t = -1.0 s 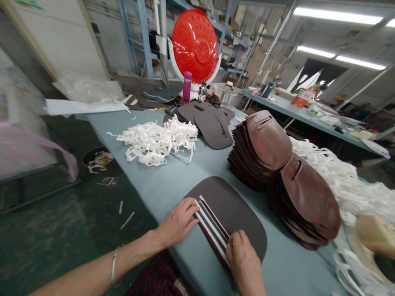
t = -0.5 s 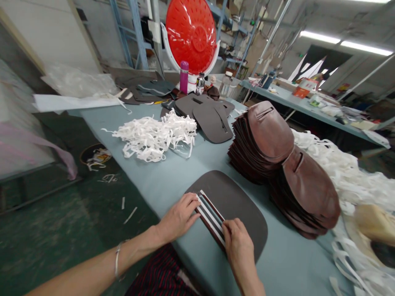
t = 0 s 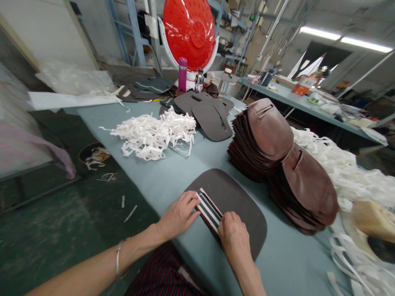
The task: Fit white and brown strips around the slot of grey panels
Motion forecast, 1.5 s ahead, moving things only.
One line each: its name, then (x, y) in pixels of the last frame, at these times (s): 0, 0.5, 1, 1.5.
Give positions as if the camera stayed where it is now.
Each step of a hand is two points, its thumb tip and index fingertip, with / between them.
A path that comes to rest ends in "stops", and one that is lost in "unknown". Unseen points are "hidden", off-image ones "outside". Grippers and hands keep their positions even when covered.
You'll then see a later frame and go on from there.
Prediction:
right hand: (226, 221)/(223, 223) (207, 205)/(200, 201) (237, 262)/(229, 245) (246, 267)/(237, 257)

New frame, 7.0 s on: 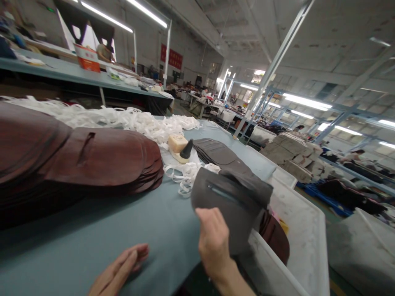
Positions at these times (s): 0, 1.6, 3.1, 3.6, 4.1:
grey panel with zipper slot: (227, 209) outside (125, 282) outside outside
left hand: (130, 244)/(146, 244) outside unknown
right hand: (203, 225)/(193, 216) (224, 196)/(225, 195) (155, 270)/(155, 246) (175, 235)/(174, 225) (210, 195)/(208, 197)

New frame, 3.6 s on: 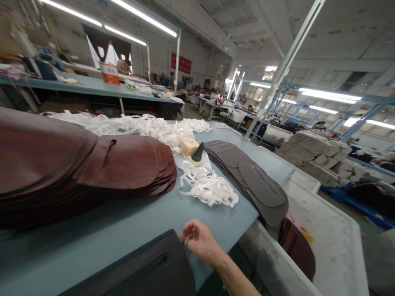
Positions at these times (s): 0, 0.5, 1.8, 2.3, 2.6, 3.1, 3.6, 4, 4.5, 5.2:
white strip: hidden hidden (188, 186) (172, 255) (138, 255) (109, 277) (111, 272) (111, 271) (108, 273) (96, 279)
right hand: (189, 240)/(188, 230) (223, 199)/(221, 202) (223, 193)/(223, 184) (183, 215)/(185, 203) (174, 236)/(173, 244) (159, 242)/(161, 246) (160, 240)/(164, 244) (161, 239)/(163, 244) (165, 237)/(165, 242) (149, 241)/(149, 239)

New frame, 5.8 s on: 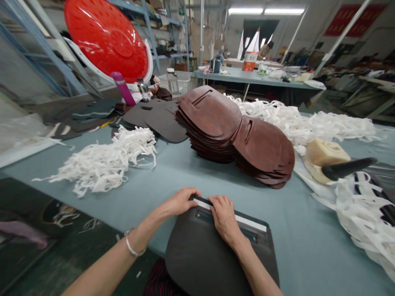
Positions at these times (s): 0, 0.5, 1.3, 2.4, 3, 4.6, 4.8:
grey panel with zipper slot: (217, 253) (219, 262) (212, 253) (213, 254) (209, 250) (207, 257) (207, 257)
white strip: (231, 217) (234, 217) (225, 212) (223, 211) (221, 209) (136, 170) (210, 222)
left hand: (196, 203)/(201, 199) (196, 213)/(205, 204) (193, 207)/(204, 200) (222, 214)/(223, 203) (251, 230)/(250, 231) (178, 177)/(181, 178) (212, 220)/(216, 221)
right hand: (214, 207)/(208, 199) (212, 213)/(207, 210) (258, 231)/(254, 228) (264, 224)/(262, 225) (259, 243)/(254, 242) (255, 240)/(252, 240) (249, 232)/(241, 233)

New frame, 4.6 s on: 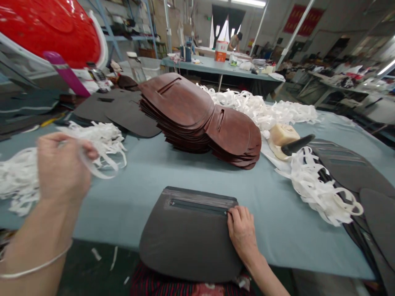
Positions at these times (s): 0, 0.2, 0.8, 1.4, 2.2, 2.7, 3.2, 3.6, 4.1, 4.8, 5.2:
white strip: (93, 167) (187, 206) (195, 219) (159, 211) (174, 239) (192, 220) (192, 200) stops
left hand: (148, 169)/(152, 170) (188, 204)/(193, 205) (183, 217)/(180, 221) (151, 210)/(145, 217) (162, 235)/(157, 245) (164, 212)/(165, 217) (159, 197)/(159, 201) (160, 197)/(158, 202) (160, 196)/(159, 201) (163, 197)/(163, 195) (156, 214)/(173, 198)
right hand: (231, 214)/(229, 215) (224, 208)/(218, 211) (211, 218)/(215, 224) (214, 216)/(212, 222) (189, 238)/(190, 247) (219, 227)/(220, 234) (223, 202)/(226, 209) (228, 201)/(227, 206) (228, 201)/(227, 206) (230, 201)/(228, 206) (230, 203)/(228, 202)

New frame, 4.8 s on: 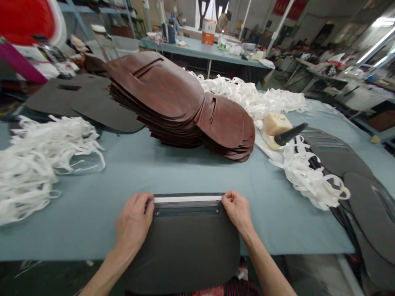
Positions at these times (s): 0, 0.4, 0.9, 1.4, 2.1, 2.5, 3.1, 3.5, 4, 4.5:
grey panel with zipper slot: (184, 243) (184, 243) (180, 239) (178, 242) (176, 249) (178, 250) (177, 248) (178, 249) (178, 249) (167, 248)
left hand: (152, 201)/(152, 198) (145, 220)/(164, 201) (156, 201)/(157, 190) (154, 196)/(159, 189) (153, 206)/(162, 192) (152, 209)/(165, 193) (167, 213)/(180, 196) (185, 214)/(193, 199) (176, 213)/(187, 200) (144, 209)/(138, 193)
right hand: (226, 198)/(224, 202) (226, 199)/(224, 198) (207, 201)/(205, 201) (172, 193)/(166, 190) (200, 205)/(194, 198) (215, 204)/(214, 204) (203, 208)/(196, 201) (214, 210)/(205, 202) (218, 210)/(217, 209) (189, 209)/(187, 209)

